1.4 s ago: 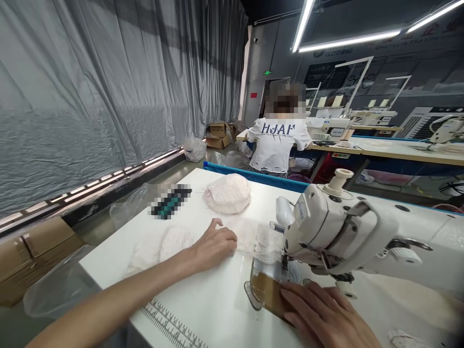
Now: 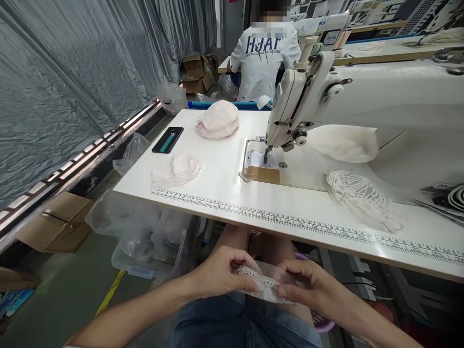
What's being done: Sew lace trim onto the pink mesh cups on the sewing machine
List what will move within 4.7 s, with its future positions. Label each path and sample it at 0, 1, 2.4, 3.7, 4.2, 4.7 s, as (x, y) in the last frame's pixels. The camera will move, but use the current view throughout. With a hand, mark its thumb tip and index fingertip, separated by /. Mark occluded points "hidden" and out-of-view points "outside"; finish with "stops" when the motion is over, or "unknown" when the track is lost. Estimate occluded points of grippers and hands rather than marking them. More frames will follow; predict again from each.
pink mesh cup with lace trim: (264, 284) (262, 284) (266, 298) (262, 288) stops
left hand: (269, 293)/(262, 278) (261, 286)/(257, 280) (266, 283)/(262, 281) (272, 297)/(266, 284) (266, 283)/(257, 284) (258, 278)/(241, 276)
right hand: (274, 290)/(278, 295) (269, 297)/(281, 304) (290, 326)/(290, 327) (267, 290)/(276, 301) (267, 300)/(273, 313) (269, 306)/(267, 303)

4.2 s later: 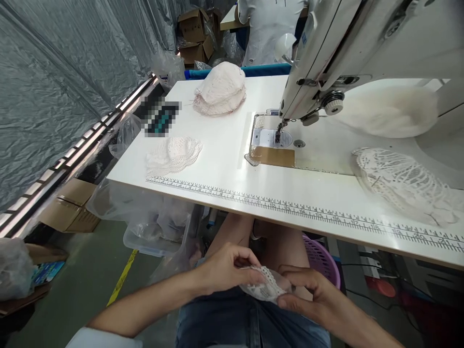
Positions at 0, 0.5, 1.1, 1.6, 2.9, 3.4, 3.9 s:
pink mesh cup with lace trim: (265, 284) (268, 283) (268, 281) (269, 282) (268, 264) (263, 263) (239, 230)
left hand: (275, 282)/(264, 279) (265, 277)/(246, 270) (263, 269)/(246, 267) (266, 270)/(257, 266) (274, 270)/(269, 261) (274, 275)/(268, 260) (272, 202)/(267, 202)
right hand: (276, 299)/(281, 309) (278, 305)/(275, 299) (277, 285)/(281, 298) (280, 292)/(286, 303) (274, 268)/(289, 281) (269, 260)/(280, 275) (265, 201)/(291, 223)

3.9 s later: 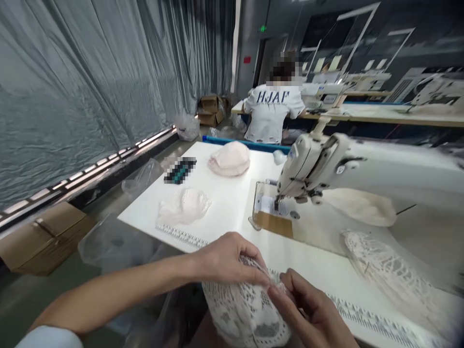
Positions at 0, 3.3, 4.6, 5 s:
pink mesh cup with lace trim: (245, 307) (259, 196) (257, 192) (251, 197)
left hand: (277, 282)/(270, 277) (275, 214)/(275, 217) (274, 207)/(271, 212) (264, 214)/(268, 216)

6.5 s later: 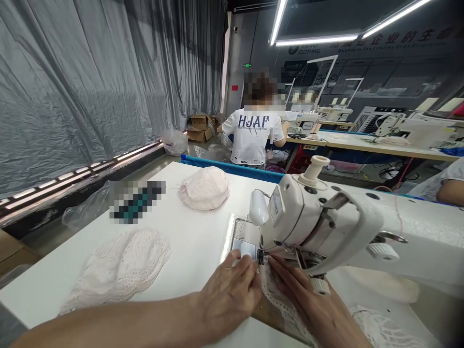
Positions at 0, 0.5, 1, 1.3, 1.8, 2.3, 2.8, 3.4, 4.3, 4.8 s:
pink mesh cup with lace trim: (279, 295) (277, 283) (280, 278) (280, 279) (279, 277) (279, 278) (281, 278) (280, 281) (277, 268) (280, 274)
left hand: (252, 278)/(256, 278) (249, 279)/(252, 285) (256, 286)/(262, 289) (256, 289)/(264, 290) (271, 315)/(263, 302) (267, 308)/(258, 300) (262, 304)/(259, 308) (262, 308)/(260, 305) (254, 288)/(260, 283) (252, 285)/(265, 274)
right hand: (288, 282)/(268, 259) (272, 336)/(266, 298) (284, 320)/(273, 318) (282, 319)/(274, 315) (287, 308)/(272, 301) (288, 312)/(271, 306) (281, 319)/(269, 314) (277, 327)/(266, 319) (270, 310)/(267, 274) unknown

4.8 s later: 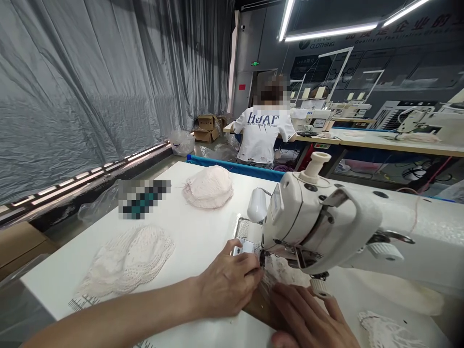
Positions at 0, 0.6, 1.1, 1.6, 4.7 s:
pink mesh cup with lace trim: (283, 275) (284, 270) outside hidden hidden
left hand: (254, 284)/(267, 274) (253, 278)/(262, 268) outside/(280, 326) unknown

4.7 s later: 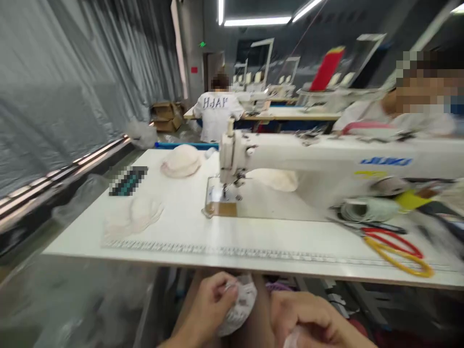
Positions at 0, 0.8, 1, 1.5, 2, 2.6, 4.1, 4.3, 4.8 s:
pink mesh cup with lace trim: (239, 303) (234, 335) (229, 341) outside outside outside outside outside outside
left hand: (245, 290)/(241, 298) (238, 318)/(246, 318) (232, 327)/(240, 328) (226, 346)/(230, 344) outside outside outside outside outside/(224, 340)
right hand: (274, 334)/outside (239, 301)/(243, 316) (252, 302)/(247, 304) (243, 343)/(230, 311) (242, 343)/(231, 329) outside outside outside outside

